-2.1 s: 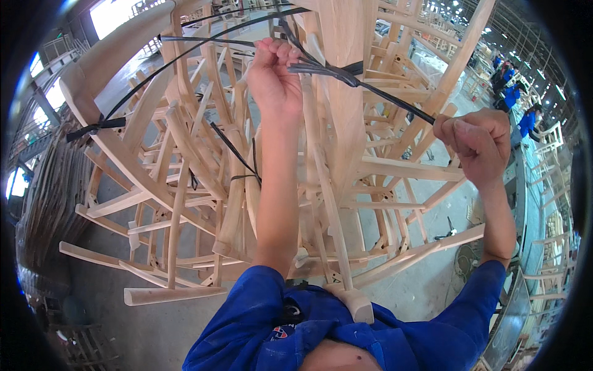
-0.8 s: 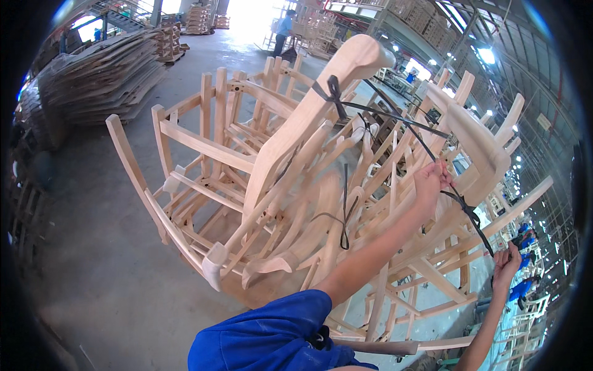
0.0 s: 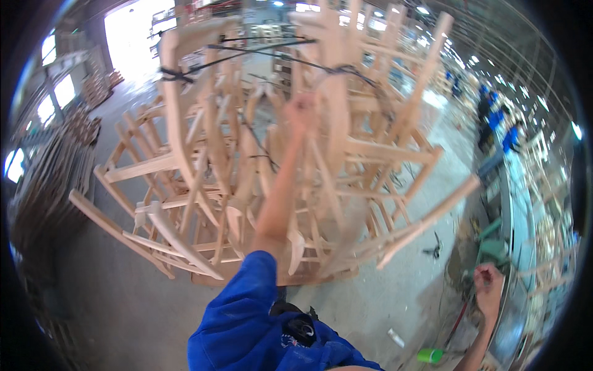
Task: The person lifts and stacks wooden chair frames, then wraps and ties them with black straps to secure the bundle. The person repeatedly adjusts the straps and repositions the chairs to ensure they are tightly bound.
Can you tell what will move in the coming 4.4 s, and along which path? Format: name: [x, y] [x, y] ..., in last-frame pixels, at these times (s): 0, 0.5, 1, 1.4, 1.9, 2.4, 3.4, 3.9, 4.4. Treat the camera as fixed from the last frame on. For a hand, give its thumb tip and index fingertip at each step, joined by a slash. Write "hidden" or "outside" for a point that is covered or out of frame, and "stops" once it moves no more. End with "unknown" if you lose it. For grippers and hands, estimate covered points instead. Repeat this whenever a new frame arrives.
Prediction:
thin black rubber tie strap: [341, 70] [345, 70] [351, 74] [341, 76] [359, 85] [373, 82] [337, 88] hidden hidden
left hand: [308, 98]/[311, 97] [327, 77]/[318, 65] [357, 71]/[351, 50] [337, 68]/[340, 48] [325, 69]/[326, 51] [337, 63]/[340, 48] [332, 81]/[337, 51] [498, 183]/[499, 177] [503, 265]/[504, 265]
right hand: [478, 276]/[480, 276] [432, 346]/[432, 346] [398, 172]/[404, 156] [371, 104]/[376, 94] [394, 111]/[392, 112] [411, 101]/[405, 119] [417, 149]/[411, 143] [479, 269]/[476, 268] [506, 315]/[505, 316]

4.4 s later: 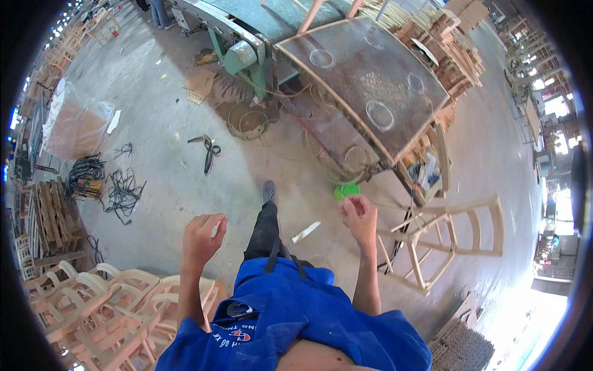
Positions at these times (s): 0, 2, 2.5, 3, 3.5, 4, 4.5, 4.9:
unfinished wooden chair frame: [326, 9] hidden hidden outside outside stops
left hand: [220, 223]/[220, 219] [243, 78]/[240, 81] [241, 56]/[239, 58] [234, 99]/[230, 104] [238, 114]/[235, 119] [242, 126]/[241, 131] [241, 128]/[241, 134] [240, 120]/[239, 124]

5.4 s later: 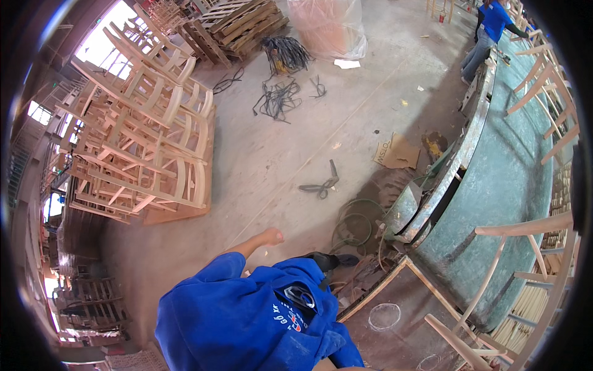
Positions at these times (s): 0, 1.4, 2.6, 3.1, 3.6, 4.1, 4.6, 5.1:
unfinished wooden chair frame: [537, 283] [521, 330] outside outside outside outside outside outside
left hand: [284, 243]/[281, 241] [556, 228]/[557, 219] [456, 347]/[467, 334] outside [439, 364]/[457, 351] outside outside outside
right hand: [500, 363]/[500, 368] [481, 369]/[482, 370] outside outside outside outside stops

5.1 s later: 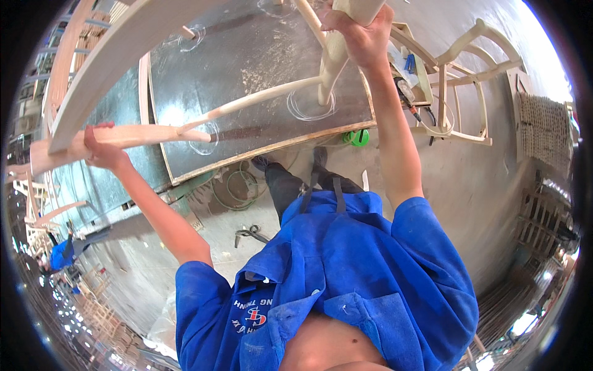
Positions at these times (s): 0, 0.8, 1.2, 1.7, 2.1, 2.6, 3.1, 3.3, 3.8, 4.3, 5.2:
unfinished wooden chair frame: [162, 37] [165, 33] [153, 38] [148, 49] [143, 57] [339, 26] [244, 44] stops
black webbing strap with metal ratchet buckle: [249, 234] [249, 234] [249, 234] [249, 234] [249, 234] [249, 234] [249, 234] [249, 234] [249, 234] [257, 233] [270, 275]
left hand: [90, 128]/[97, 129] [86, 134]/[92, 130] [85, 133]/[94, 131] [80, 130]/[89, 127] [82, 142]/[81, 136] [213, 190]/[209, 187] [301, 282]/[303, 282] [292, 273]/[288, 274] [304, 281]/[296, 287] [303, 280]/[297, 286] [307, 255]/[300, 240]
right hand: [323, 12]/[334, 9] [308, 13]/outside [312, 13]/outside [295, 14]/[307, 2] [306, 11]/outside outside [279, 129]/[291, 118] [254, 215]/[252, 211] [258, 240]/[261, 236] [273, 229]/[271, 230] [241, 289]/[252, 288]

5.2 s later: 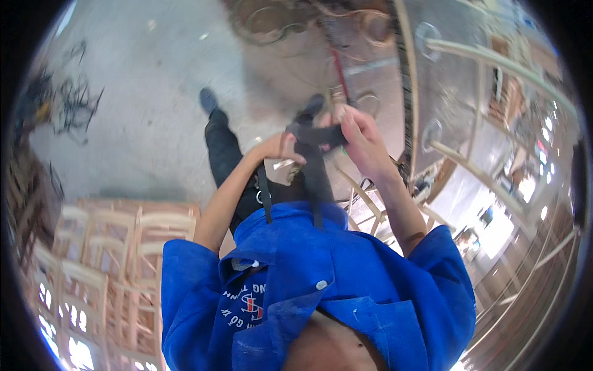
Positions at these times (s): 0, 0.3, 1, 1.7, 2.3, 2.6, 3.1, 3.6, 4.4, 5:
black webbing strap with metal ratchet buckle: [313, 139] [428, 207] [419, 212] [454, 165] [513, 90] [496, 100] [471, 150] [468, 146] [416, 110] [403, 115]
left hand: [303, 163]/[306, 143] [349, 183]/[337, 181] [338, 38]/[324, 43] [444, 168]/[440, 159] [436, 171]/[429, 168] [437, 166]/[433, 167] [446, 158]/[444, 161] [479, 120]/[476, 113] [485, 45]/[482, 41] [483, 43]/[480, 39]
right hand: [343, 114]/[331, 130] [489, 240]/[485, 236] [422, 266]/[422, 263] [466, 133]/[467, 127] [485, 56]/[486, 50] [472, 72]/[476, 67] [446, 164]/[439, 161] [432, 168]/[427, 162] [420, 161]/[410, 158] [410, 174]/[400, 176]

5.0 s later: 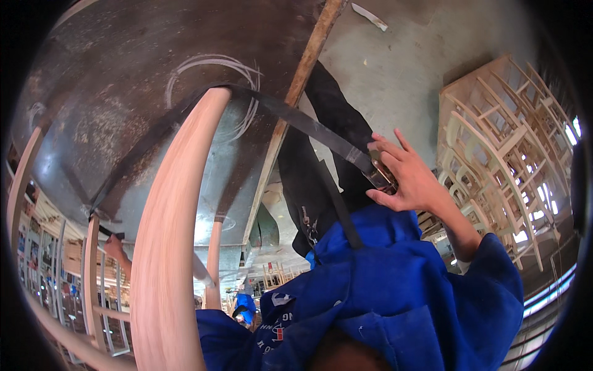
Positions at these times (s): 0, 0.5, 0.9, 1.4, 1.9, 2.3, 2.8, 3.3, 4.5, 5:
black webbing strap with metal ratchet buckle: [236, 90] [199, 84] [196, 132] [199, 134] [302, 120] [371, 222] [399, 257] [364, 274] [349, 277] [351, 275]
left hand: [103, 232]/[106, 230] [114, 245]/[117, 241] [122, 234]/[125, 230] [130, 208]/[133, 204] [345, 242]/[333, 239] [390, 229]/[383, 220] [399, 258]/[392, 255] [365, 272]/[364, 273] [347, 278]/[349, 276] [349, 276]/[351, 274]
right hand: [376, 194]/[383, 167] [266, 209]/[276, 178] [207, 166]/[204, 157] [212, 170]/[204, 156] [382, 178]/[370, 172] [398, 221]/[397, 218] [398, 260]/[399, 257] [361, 277]/[360, 276] [347, 279]/[345, 279] [348, 276]/[347, 276]

